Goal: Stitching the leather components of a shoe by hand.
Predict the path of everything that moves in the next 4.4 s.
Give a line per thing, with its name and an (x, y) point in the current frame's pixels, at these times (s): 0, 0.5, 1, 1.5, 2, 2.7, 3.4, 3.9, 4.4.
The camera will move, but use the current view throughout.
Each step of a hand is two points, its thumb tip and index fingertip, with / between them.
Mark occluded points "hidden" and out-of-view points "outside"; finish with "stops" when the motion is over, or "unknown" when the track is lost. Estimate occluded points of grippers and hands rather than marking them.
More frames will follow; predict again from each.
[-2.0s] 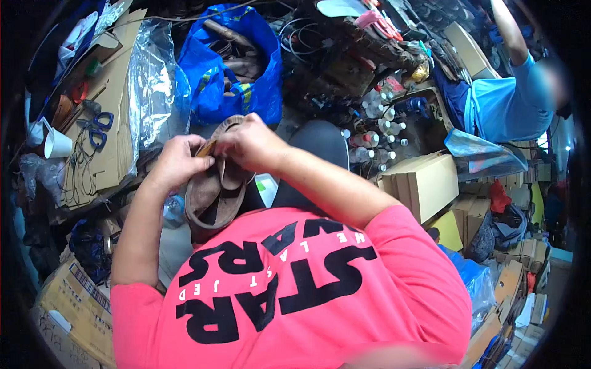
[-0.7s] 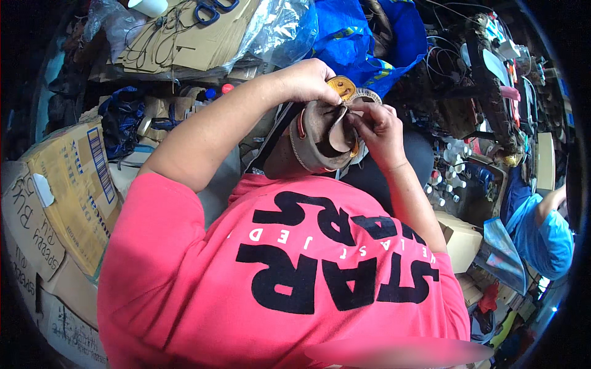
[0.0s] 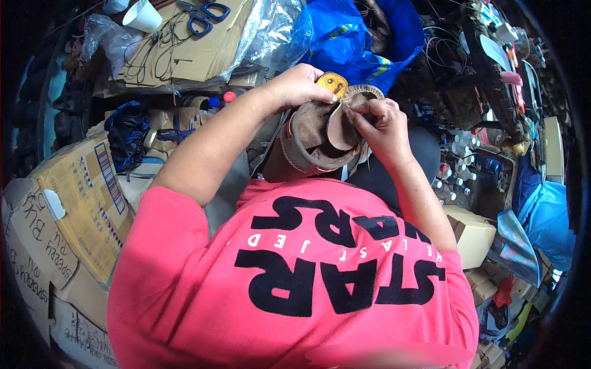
brown leather shoe: (327, 131) (330, 135) (330, 138) (330, 143) (335, 144) (364, 124) (357, 119) stops
left hand: (333, 102)/(333, 96) (333, 103)/(331, 98) (337, 111)/(334, 97) (337, 113)/(336, 101) (337, 109)/(342, 97) (344, 130)/(360, 117) (338, 121)/(349, 108) (337, 126)/(353, 111) (337, 121)/(346, 109)
right hand: (353, 115)/(357, 113) (350, 115)/(356, 114) (358, 121)/(344, 109) (359, 122)/(352, 118) (362, 119)/(364, 112) (371, 121)/(365, 107) (362, 115)/(362, 105) (365, 121)/(360, 110) (362, 118)/(358, 109)

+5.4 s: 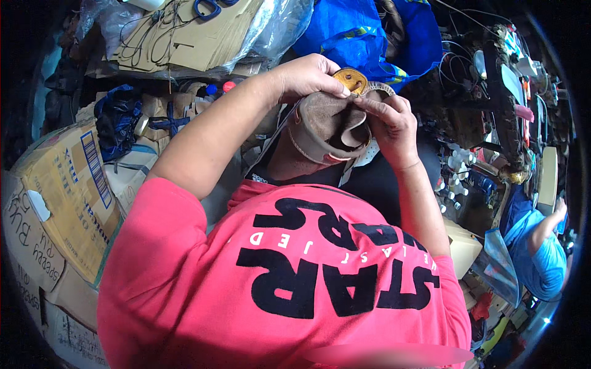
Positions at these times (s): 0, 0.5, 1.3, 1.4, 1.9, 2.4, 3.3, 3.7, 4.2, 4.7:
brown leather shoe: (334, 122) (331, 117) (338, 135) (337, 136) (338, 141) (381, 117) (374, 117) (372, 111) (373, 109) (374, 102)
left hand: (345, 95)/(351, 92) (343, 98)/(349, 95) (345, 102)/(342, 88) (343, 104)/(344, 91) (353, 111)/(347, 103) (345, 113)/(373, 106) (346, 118)/(363, 100) (355, 115)/(363, 99) (355, 114)/(366, 102) (353, 107)/(368, 98)
right hand: (369, 114)/(358, 101) (365, 109)/(360, 99) (361, 113)/(362, 102) (362, 112)/(363, 102) (361, 110)/(364, 105) (378, 120)/(381, 105) (379, 123)/(375, 105) (379, 117)/(375, 106) (375, 110)/(376, 101) (375, 101)/(377, 97)

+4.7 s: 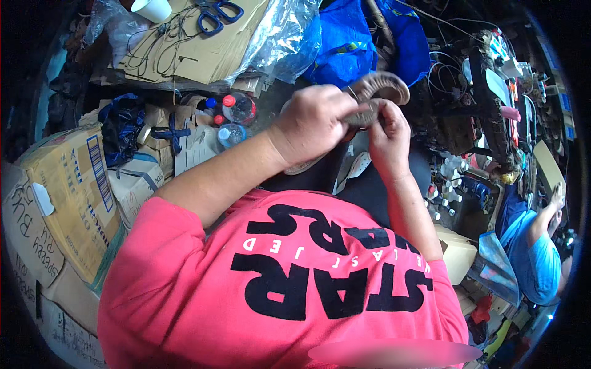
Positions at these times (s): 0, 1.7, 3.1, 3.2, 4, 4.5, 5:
brown leather shoe: (364, 113) (308, 130) (295, 117) (292, 118) (305, 115) (302, 94) (293, 104)
tan stitching thread with needles: hidden (339, 126) (348, 130) (368, 135) (333, 130) (335, 93) (390, 138)
left hand: (345, 117)/(358, 109) (333, 123)/(324, 107) (298, 118)/(307, 112) (296, 119)/(306, 114) (318, 106)/(316, 90) (323, 78)/(309, 73) (307, 92)/(310, 86)
right hand: (365, 112)/(367, 108) (356, 138)/(351, 133) (389, 134)/(393, 138) (418, 153)/(425, 160) (342, 128)/(339, 115) (372, 80)/(362, 100) (427, 169)/(436, 169)

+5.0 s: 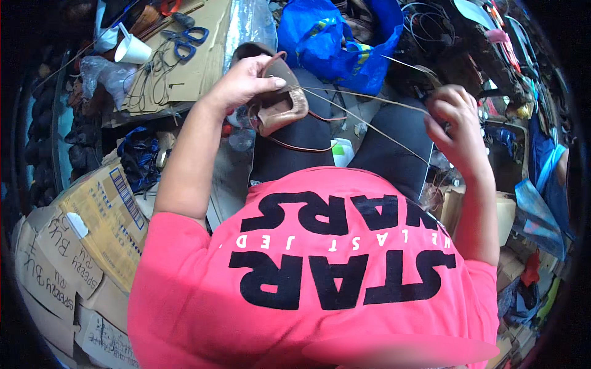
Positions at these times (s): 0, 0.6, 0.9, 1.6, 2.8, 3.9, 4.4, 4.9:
brown leather shoe: (277, 94) (278, 98) (282, 101) (287, 100) (299, 109) (311, 105) (296, 108) (285, 113)
tan stitching thread with needles: (379, 99) (368, 137) (386, 106) (344, 111) (331, 99) (342, 91) (314, 96) (351, 148)
left hand: (285, 80)/(288, 73) (283, 92)/(287, 73) (289, 93)/(277, 80) (295, 98)/(287, 88) (309, 92)/(318, 86) (320, 90)/(328, 84) (291, 87)/(297, 75) (277, 119)/(277, 116)
right hand: (427, 120)/(437, 117) (410, 159)/(412, 149) (461, 136)/(465, 137) (366, 90)/(357, 76) (335, 97)/(329, 95) (346, 90)/(347, 89) (318, 103)/(318, 92) (298, 119)/(280, 81)

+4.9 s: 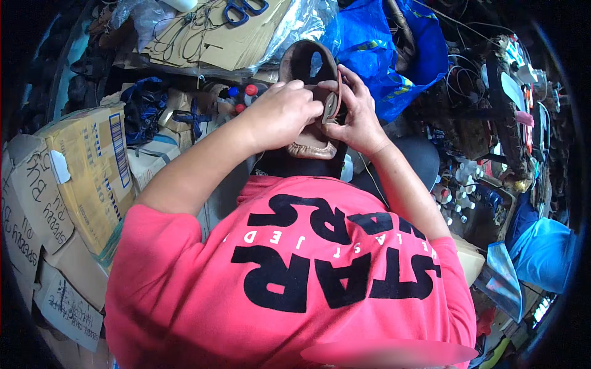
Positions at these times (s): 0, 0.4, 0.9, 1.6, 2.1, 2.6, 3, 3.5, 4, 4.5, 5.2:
brown leather shoe: (316, 115) (316, 102) (310, 101) (328, 115) (328, 116) (324, 116) (322, 114) (317, 113) (310, 110) (307, 115) (310, 120)
tan stitching thread with needles: (368, 170) (278, 91) (174, 80) (334, 107) (341, 105) (348, 104) (356, 100) (367, 96) (372, 118) (335, 112) (345, 125)
left hand: (306, 119)/(307, 116) (251, 95)/(251, 91) (34, 96)/(29, 113) (328, 105)/(332, 101) (329, 106)/(334, 102) (331, 102)/(334, 95) (347, 94)/(333, 76) (339, 94)/(333, 86) (328, 114)/(325, 99) (321, 112)/(322, 98) (325, 121)/(330, 106)
right hand: (324, 125)/(322, 84) (329, 119)/(333, 70) (326, 119)/(326, 70) (358, 110)/(355, 84) (351, 120)/(349, 88) (343, 116)/(342, 95) (363, 98)/(363, 98) (406, 88)/(401, 85) (453, 117)/(449, 113) (354, 120)/(344, 109) (353, 125)/(344, 120)

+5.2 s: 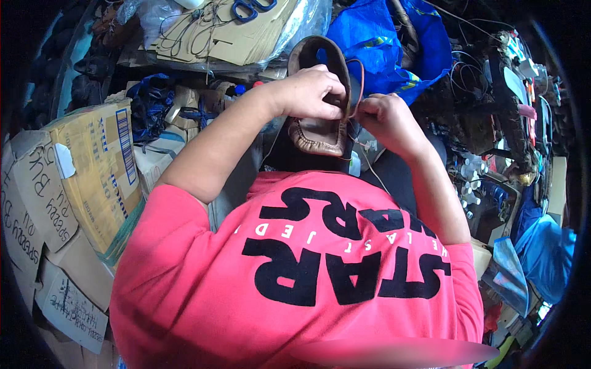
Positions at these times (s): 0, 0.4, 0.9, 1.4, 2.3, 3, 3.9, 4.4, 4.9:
brown leather shoe: (319, 115) (330, 115) (333, 115) (339, 116) (328, 106) (312, 100) (312, 92) (329, 103) (327, 105)
tan stitching thread with needles: (355, 120) (362, 128) (370, 113) (379, 118) (349, 100) (308, 114) (243, 80) (386, 122) (427, 125)
left hand: (335, 115)/(339, 101) (348, 113)/(350, 108) (349, 113)/(355, 109) (353, 113)/(362, 108) (335, 86)/(344, 74) (282, 116)/(285, 112) (200, 39)/(199, 20) (345, 107)/(337, 89) (335, 104)/(321, 95)
right hand: (362, 119)/(353, 115) (366, 118)/(361, 117) (366, 117)/(361, 114) (374, 120)/(372, 117) (350, 106)/(352, 104) (330, 117)/(324, 78) (326, 116)/(329, 72) (423, 140)/(426, 137) (516, 153)/(515, 142)

